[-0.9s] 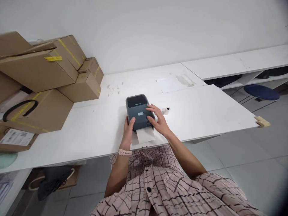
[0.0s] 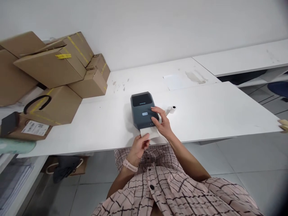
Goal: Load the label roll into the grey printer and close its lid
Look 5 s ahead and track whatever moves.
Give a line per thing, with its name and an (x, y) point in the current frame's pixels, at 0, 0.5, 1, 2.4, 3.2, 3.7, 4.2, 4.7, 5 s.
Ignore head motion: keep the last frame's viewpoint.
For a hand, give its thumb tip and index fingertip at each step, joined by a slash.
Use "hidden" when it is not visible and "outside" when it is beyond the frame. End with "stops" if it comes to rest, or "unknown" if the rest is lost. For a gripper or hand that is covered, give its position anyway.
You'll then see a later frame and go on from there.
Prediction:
grey label printer: (144, 111) (143, 110) (143, 110) (140, 98) (141, 101) stops
wide white label roll: hidden hidden hidden (141, 108) (162, 97) stops
small narrow white paper roll: (173, 109) (173, 109) (173, 109) (173, 109) (173, 109) (169, 105) (141, 111) stops
left hand: (150, 134)/(148, 139) (133, 128)/(133, 126) (134, 125)/(131, 118) (134, 113)/(134, 111) (134, 113)/(135, 112) (134, 113)/(135, 111) (135, 113)/(135, 111) (138, 111)/(135, 108) (139, 111)/(135, 108)
right hand: (153, 117)/(151, 111) (143, 122)/(141, 119) (155, 124)/(158, 113) (142, 115)/(131, 99) (168, 99)/(166, 87) (169, 110)/(159, 108) (143, 113)/(137, 111) (152, 123)/(142, 124) (152, 123)/(143, 124)

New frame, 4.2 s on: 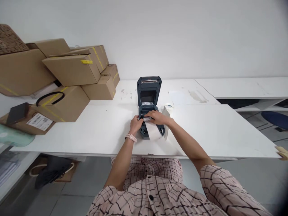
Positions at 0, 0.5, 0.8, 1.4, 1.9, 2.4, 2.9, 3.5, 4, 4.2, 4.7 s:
grey label printer: (149, 109) (149, 109) (149, 109) (150, 109) (152, 118) (152, 118) (151, 119) (152, 117) (154, 111) (151, 109) (149, 108)
left hand: (142, 120)/(141, 118) (145, 119)/(142, 115) (146, 118)/(142, 115) (153, 133)/(143, 123) (146, 121)/(138, 116) (149, 125)/(145, 119) (156, 139)/(152, 145) (142, 128)/(139, 122) (140, 112)/(137, 107) (145, 116)/(139, 113) (142, 119)/(142, 113)
right hand: (150, 121)/(144, 118) (159, 132)/(149, 131) (159, 132)/(150, 131) (163, 73)/(158, 72) (160, 123)/(158, 116) (159, 124)/(163, 116) (159, 124)/(162, 116) (154, 130)/(154, 120) (165, 96)/(168, 83) (159, 88)/(161, 77) (150, 118)/(147, 120)

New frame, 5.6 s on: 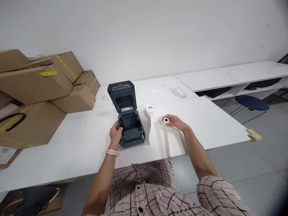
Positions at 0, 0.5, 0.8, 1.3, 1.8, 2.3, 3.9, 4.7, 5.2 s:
grey label printer: (129, 117) (129, 117) (130, 116) (129, 113) (128, 114) (129, 115) (129, 128) (131, 126) (130, 128)
wide white label roll: (149, 111) (149, 111) (150, 110) (129, 120) (129, 123) (128, 123) hidden hidden hidden
left hand: (122, 128)/(119, 120) (122, 128)/(119, 120) (123, 128)/(120, 120) (123, 129)/(121, 121) (123, 129)/(121, 121) (122, 128)/(120, 121) (116, 139)/(116, 132) (125, 139)/(119, 133) (135, 151)/(133, 157)
right hand: (166, 125)/(163, 120) (160, 116)/(156, 106) (149, 114)/(147, 109) (131, 127)/(126, 120) (129, 131)/(124, 124) (128, 153)/(125, 140) (136, 125)/(135, 119) (139, 131)/(143, 121) (138, 132)/(141, 122)

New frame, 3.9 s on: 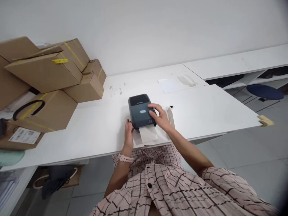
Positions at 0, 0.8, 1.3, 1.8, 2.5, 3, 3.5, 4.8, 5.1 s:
grey label printer: (142, 112) (143, 111) (142, 112) (142, 110) (142, 110) (138, 101) stops
wide white label roll: hidden hidden hidden hidden hidden (140, 108) (139, 109) (160, 101) (160, 101)
small narrow white paper roll: (171, 109) (171, 109) (171, 109) (171, 109) (171, 109) (171, 109) (171, 109) hidden (140, 106)
left hand: (130, 122)/(128, 118) (139, 122)/(131, 118) (149, 132)/(147, 138) (134, 124)/(129, 118) (129, 117)/(125, 109) (134, 113)/(129, 110) (134, 115)/(132, 112) stops
right hand: (151, 107)/(149, 104) (151, 115)/(154, 108) (151, 115)/(153, 107) (144, 122)/(142, 116) (158, 109)/(155, 101) (137, 72)/(141, 58) (139, 115)/(131, 103) unknown

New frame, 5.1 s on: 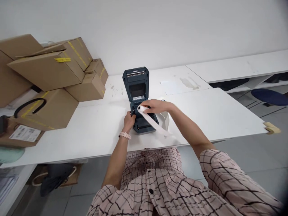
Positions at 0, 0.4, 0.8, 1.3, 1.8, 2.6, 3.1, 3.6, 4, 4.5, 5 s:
grey label printer: (140, 104) (140, 103) (141, 104) (140, 104) (141, 105) (144, 113) (143, 115) (143, 114) (144, 115) (141, 104) (141, 104)
small narrow white paper roll: (142, 109) (141, 115) stops
left hand: (134, 115)/(134, 113) (135, 116)/(134, 113) (138, 114)/(134, 110) (140, 113)/(135, 109) (142, 131)/(137, 122) (142, 122)/(136, 115) (141, 133)/(139, 135) (149, 136)/(147, 142) (132, 121)/(131, 115) (137, 113)/(131, 106) (134, 116)/(129, 106)
right hand: (146, 112)/(141, 110) (143, 116)/(138, 115) (146, 128)/(139, 126) (146, 128)/(139, 125) (149, 72)/(147, 66) (152, 118)/(156, 110) (152, 119)/(155, 110) (149, 121)/(145, 112) (154, 122)/(155, 111) (146, 90)/(147, 79) (142, 114)/(140, 115)

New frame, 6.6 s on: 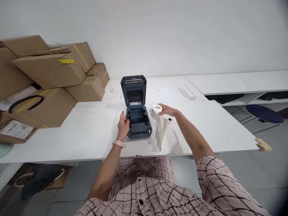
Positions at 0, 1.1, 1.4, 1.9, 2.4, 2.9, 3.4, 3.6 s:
grey label printer: hidden (136, 109) (136, 109) (136, 109) (136, 109) (136, 117) stops
wide white label roll: (157, 111) (137, 117) (137, 116) (137, 116) (136, 116) hidden hidden hidden
right hand: (158, 115)/(155, 106) (135, 135)/(132, 126) (134, 141)/(132, 129) (132, 143)/(131, 130) (143, 100)/(143, 91) (148, 113)/(143, 110) (146, 126)/(151, 118) (146, 126)/(150, 119)

